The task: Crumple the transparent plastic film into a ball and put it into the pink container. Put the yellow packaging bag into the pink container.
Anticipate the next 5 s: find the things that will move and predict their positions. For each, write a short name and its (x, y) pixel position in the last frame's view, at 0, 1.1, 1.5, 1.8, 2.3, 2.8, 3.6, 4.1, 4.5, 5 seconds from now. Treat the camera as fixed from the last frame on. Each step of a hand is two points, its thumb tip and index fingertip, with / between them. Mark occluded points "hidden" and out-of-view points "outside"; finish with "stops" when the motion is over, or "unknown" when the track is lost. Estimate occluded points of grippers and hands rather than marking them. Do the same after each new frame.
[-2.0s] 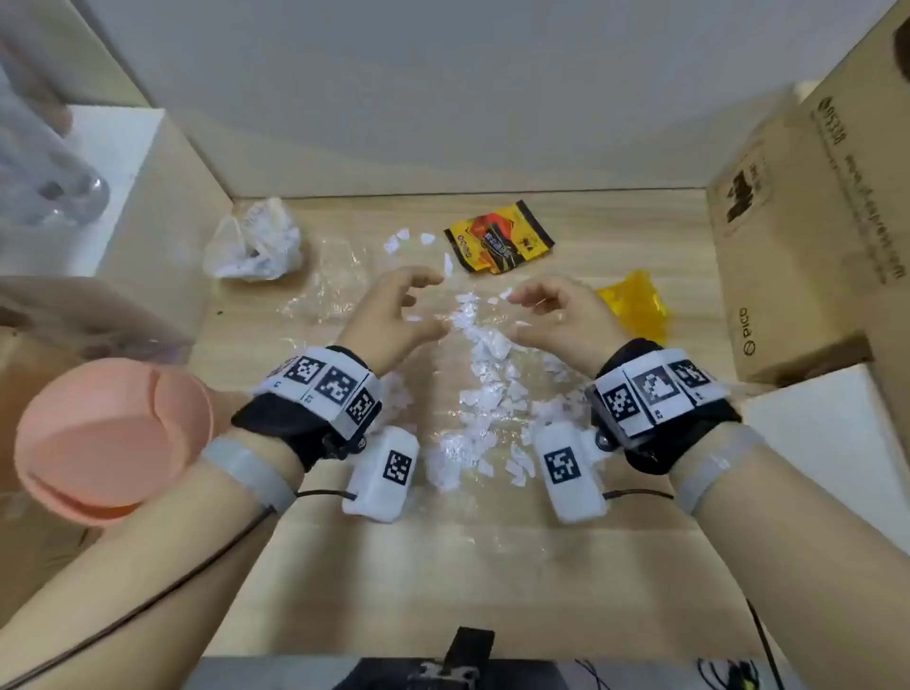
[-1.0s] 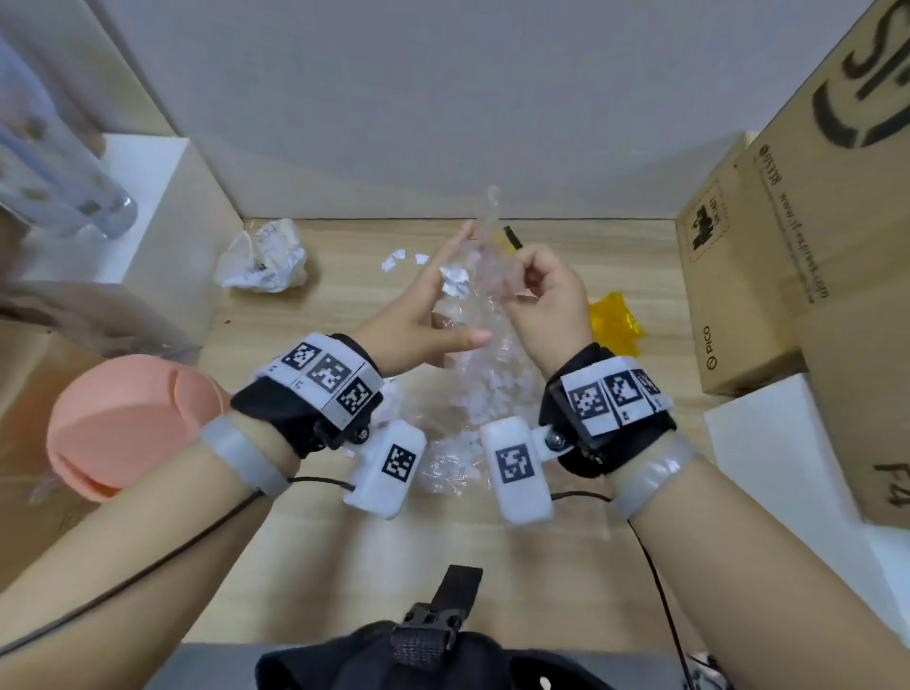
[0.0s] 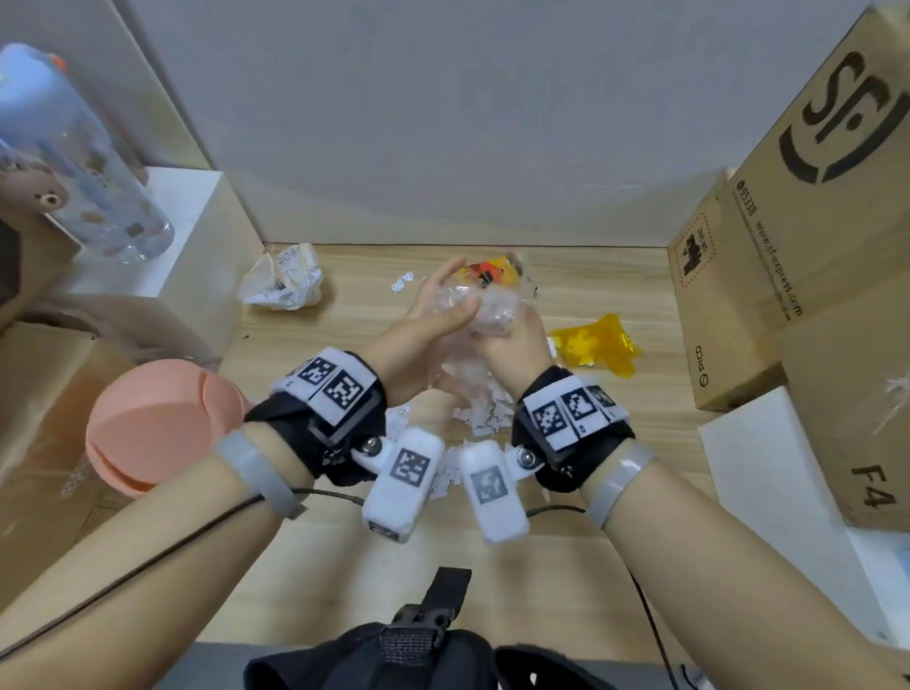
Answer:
transparent plastic film: (476, 313) (498, 243) (477, 248) (476, 282) (470, 285) (287, 324) (250, 370) (242, 376) hidden hidden
pink container with swing lid: (168, 424) (168, 424) (168, 424) (168, 424) (168, 424) (168, 424) (220, 410) (209, 407) (210, 399) (233, 367)
left hand: (489, 302)/(479, 264) (514, 236)/(491, 217) (470, 174)/(528, 223) (475, 219)/(532, 269) (387, 262)/(411, 268) (171, 406)/(176, 349) (197, 357)/(189, 342) (207, 354)/(186, 336) (201, 345)/(180, 317) (230, 319)/(216, 295)
right hand: (457, 318)/(457, 298) (507, 244)/(509, 212) (438, 286)/(472, 176) (432, 308)/(439, 206) (416, 275)/(440, 305) (232, 309)/(274, 354) (232, 396)/(258, 349) (213, 409)/(260, 401) (213, 428)/(270, 419) (420, 305)/(430, 282)

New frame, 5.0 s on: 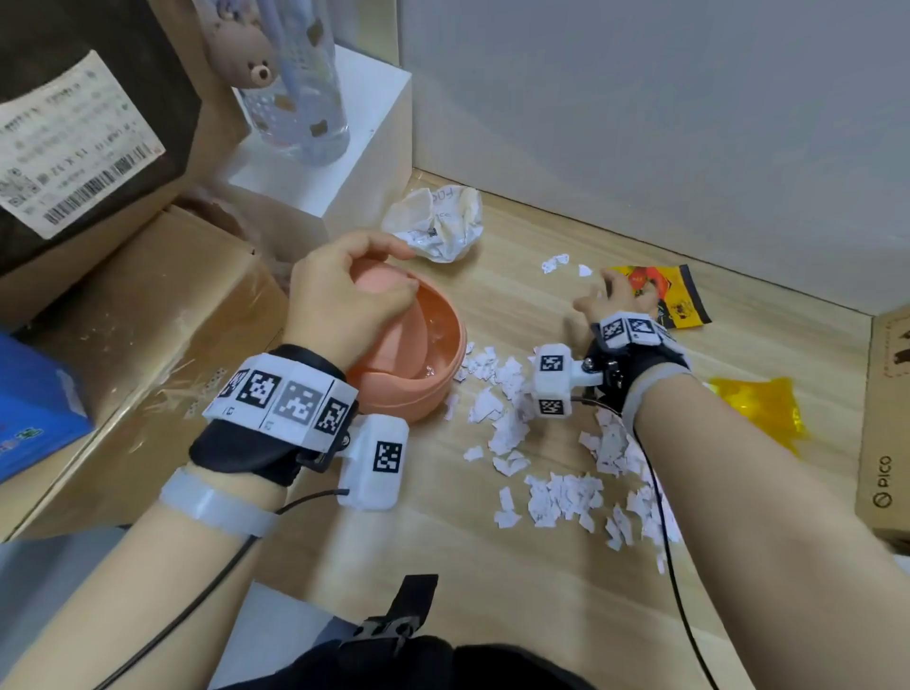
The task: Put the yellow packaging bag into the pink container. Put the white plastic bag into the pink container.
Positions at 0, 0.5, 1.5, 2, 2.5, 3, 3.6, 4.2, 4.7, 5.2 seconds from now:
pink container with swing lid: (405, 341) (421, 326) (400, 355) (408, 337) (385, 310) (387, 297) (394, 307) (381, 348) stops
yellow and black packaging bag: (668, 294) (661, 302) (438, 298) (429, 311) (415, 290) (423, 304) (423, 304) hidden hidden hidden
crumpled white plastic bag: (435, 222) (435, 222) (435, 222) (435, 222) (435, 222) (435, 222) (499, 220) (410, 332) (426, 315) (419, 309)
left hand: (413, 281)/(416, 253) (419, 268)/(425, 244) (417, 271)/(420, 263) (427, 264)/(430, 256) (404, 258)/(413, 245) (391, 245)/(394, 227) (395, 248)/(399, 234) (408, 277)/(403, 252) (399, 280)/(402, 255) (400, 279)/(399, 262)
right hand: (580, 302)/(595, 277) (590, 337)/(605, 305) (399, 326)/(406, 289) (383, 379)/(447, 389) (378, 354)/(415, 359) (447, 236)/(446, 225) (527, 210)/(540, 189) (421, 348)/(427, 357) (441, 311)/(446, 287) (428, 365)/(426, 338)

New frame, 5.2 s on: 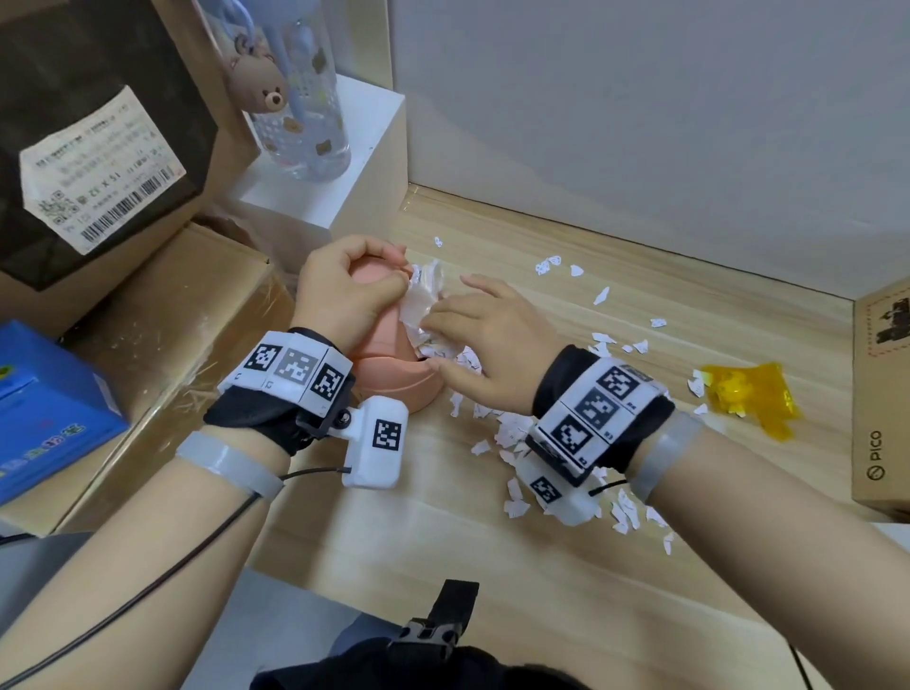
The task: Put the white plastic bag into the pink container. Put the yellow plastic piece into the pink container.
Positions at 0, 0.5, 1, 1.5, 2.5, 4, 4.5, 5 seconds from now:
pink container with swing lid: (391, 344) (389, 333) (390, 336) (411, 335) (422, 334) (422, 335) (414, 332) (386, 329)
crumpled white plastic bag: (424, 306) (422, 300) (442, 305) (464, 311) (464, 311) hidden hidden hidden
translucent yellow plastic piece: (749, 396) (749, 396) (749, 396) (749, 396) (659, 326) (443, 315) (438, 310) (408, 289)
left hand: (404, 280)/(403, 263) (405, 287)/(410, 265) (400, 287)/(407, 267) (410, 281)/(421, 263) (428, 276)/(436, 262) (439, 276)/(448, 267) (424, 280)/(440, 264) (405, 292)/(410, 265)
right hand: (435, 356)/(431, 334) (394, 383)/(421, 365) (415, 419)/(427, 367) (636, 344)/(639, 313) (654, 342)/(656, 308) (448, 322)/(452, 305) (420, 379)/(451, 363) (408, 386)/(413, 353)

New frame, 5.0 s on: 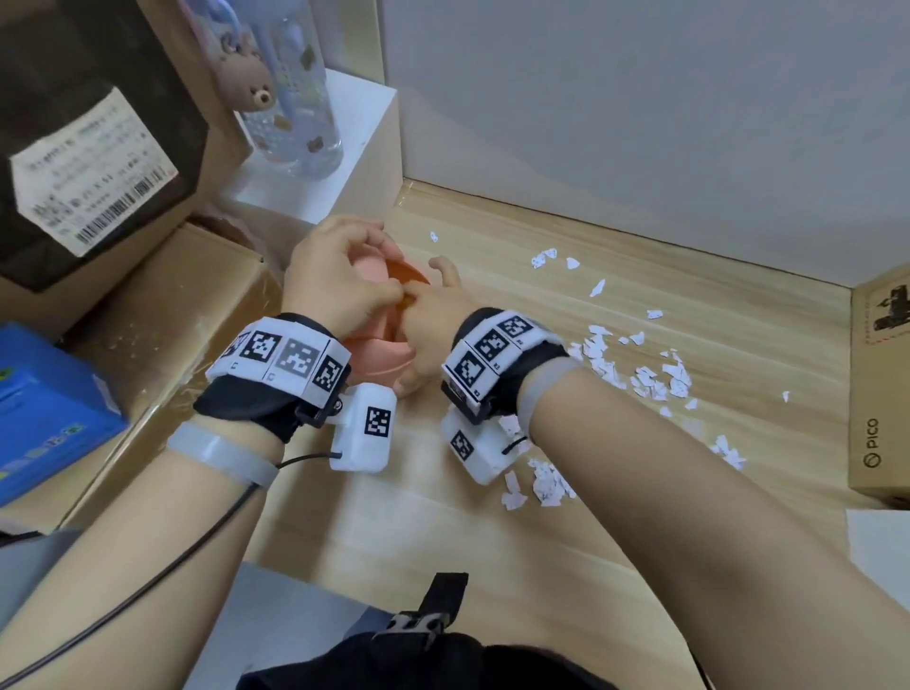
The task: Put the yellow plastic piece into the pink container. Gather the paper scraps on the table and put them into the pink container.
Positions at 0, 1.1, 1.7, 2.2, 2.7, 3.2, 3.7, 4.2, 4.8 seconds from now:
pink container with swing lid: (381, 324) (336, 322) stops
translucent yellow plastic piece: (402, 285) (387, 302) stops
white paper scraps: (619, 391) (620, 420) (581, 424) (566, 415) (562, 425) (565, 443) (559, 436) (551, 427) (551, 427)
left hand: (398, 288)/(403, 261) (550, 363)/(532, 328) (459, 250)/(421, 227) (597, 297)/(583, 266) (606, 291)/(599, 275) (585, 368)/(580, 352) (587, 421)/(568, 386) (503, 489)/(514, 519) (493, 307)/(534, 285)
right hand: (404, 381)/(409, 348) (673, 411)/(715, 388) (691, 366)/(729, 343) (594, 352)/(601, 310) (600, 308)/(602, 278) (636, 411)/(644, 377) (586, 444)/(616, 407) (599, 500)/(609, 547) (595, 416)/(597, 427)

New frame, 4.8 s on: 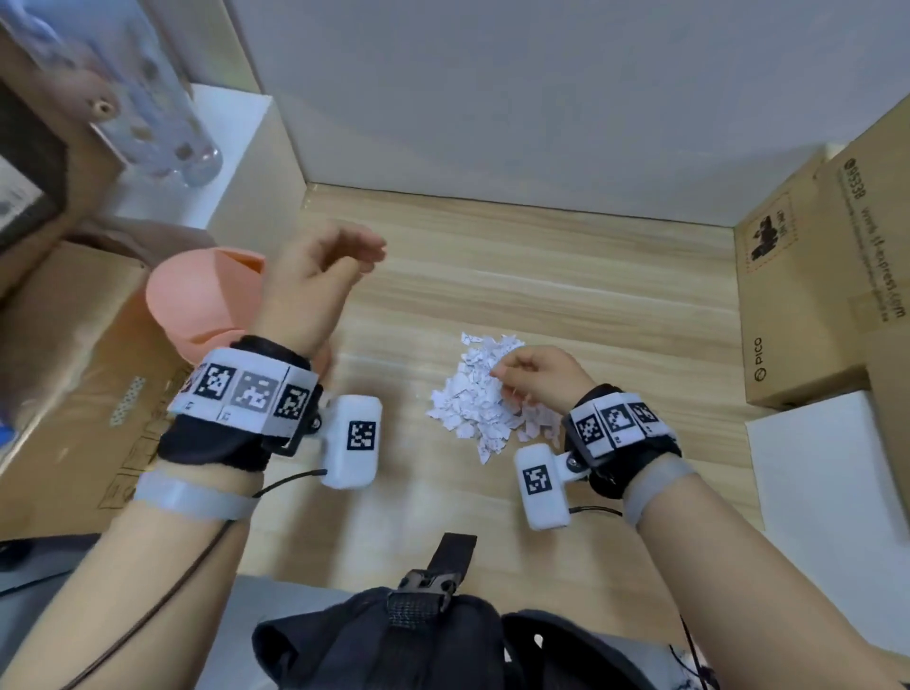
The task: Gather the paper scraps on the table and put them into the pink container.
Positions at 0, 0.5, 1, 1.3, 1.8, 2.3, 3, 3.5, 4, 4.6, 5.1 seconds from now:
pink container with swing lid: (220, 306) (279, 322) (381, 311) (384, 302) (406, 313) stops
white paper scraps: (483, 396) (483, 396) (483, 396) (484, 396) (478, 399) (474, 395) (474, 395) (460, 399) (480, 382) (443, 360) (454, 411)
left hand: (354, 272)/(381, 245) (241, 305)/(247, 265) (385, 302)/(331, 256) (387, 298)/(334, 232) (413, 310)/(348, 234) (415, 309)/(361, 222) (421, 309)/(380, 232) (408, 303)/(383, 237) stops
right hand: (493, 368)/(495, 378) (481, 374)/(477, 364) (495, 420)/(486, 361) (522, 396)/(503, 375) (432, 285)/(448, 282) (431, 287)/(420, 250) (479, 311)/(476, 286) (471, 404)/(467, 371) (483, 314)/(492, 292) (438, 300)/(422, 261) (417, 373)/(424, 331)

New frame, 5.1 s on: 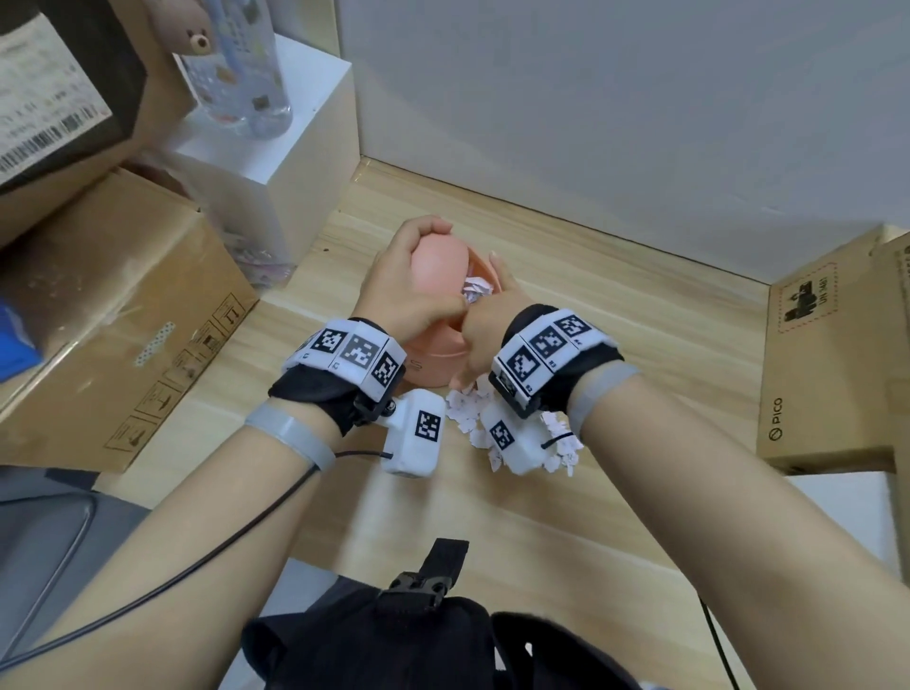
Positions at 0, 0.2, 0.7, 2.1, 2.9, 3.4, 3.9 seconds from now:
pink container with swing lid: (444, 310) (445, 311) (453, 312) (445, 311) (449, 310) (450, 310) (432, 292)
white paper scraps: (483, 420) (483, 420) (513, 415) (475, 297) (485, 410) (485, 410) (490, 375)
right hand: (452, 372)/(462, 330) (457, 353)/(465, 335) (549, 477)/(566, 395) (483, 302)/(472, 251) unknown

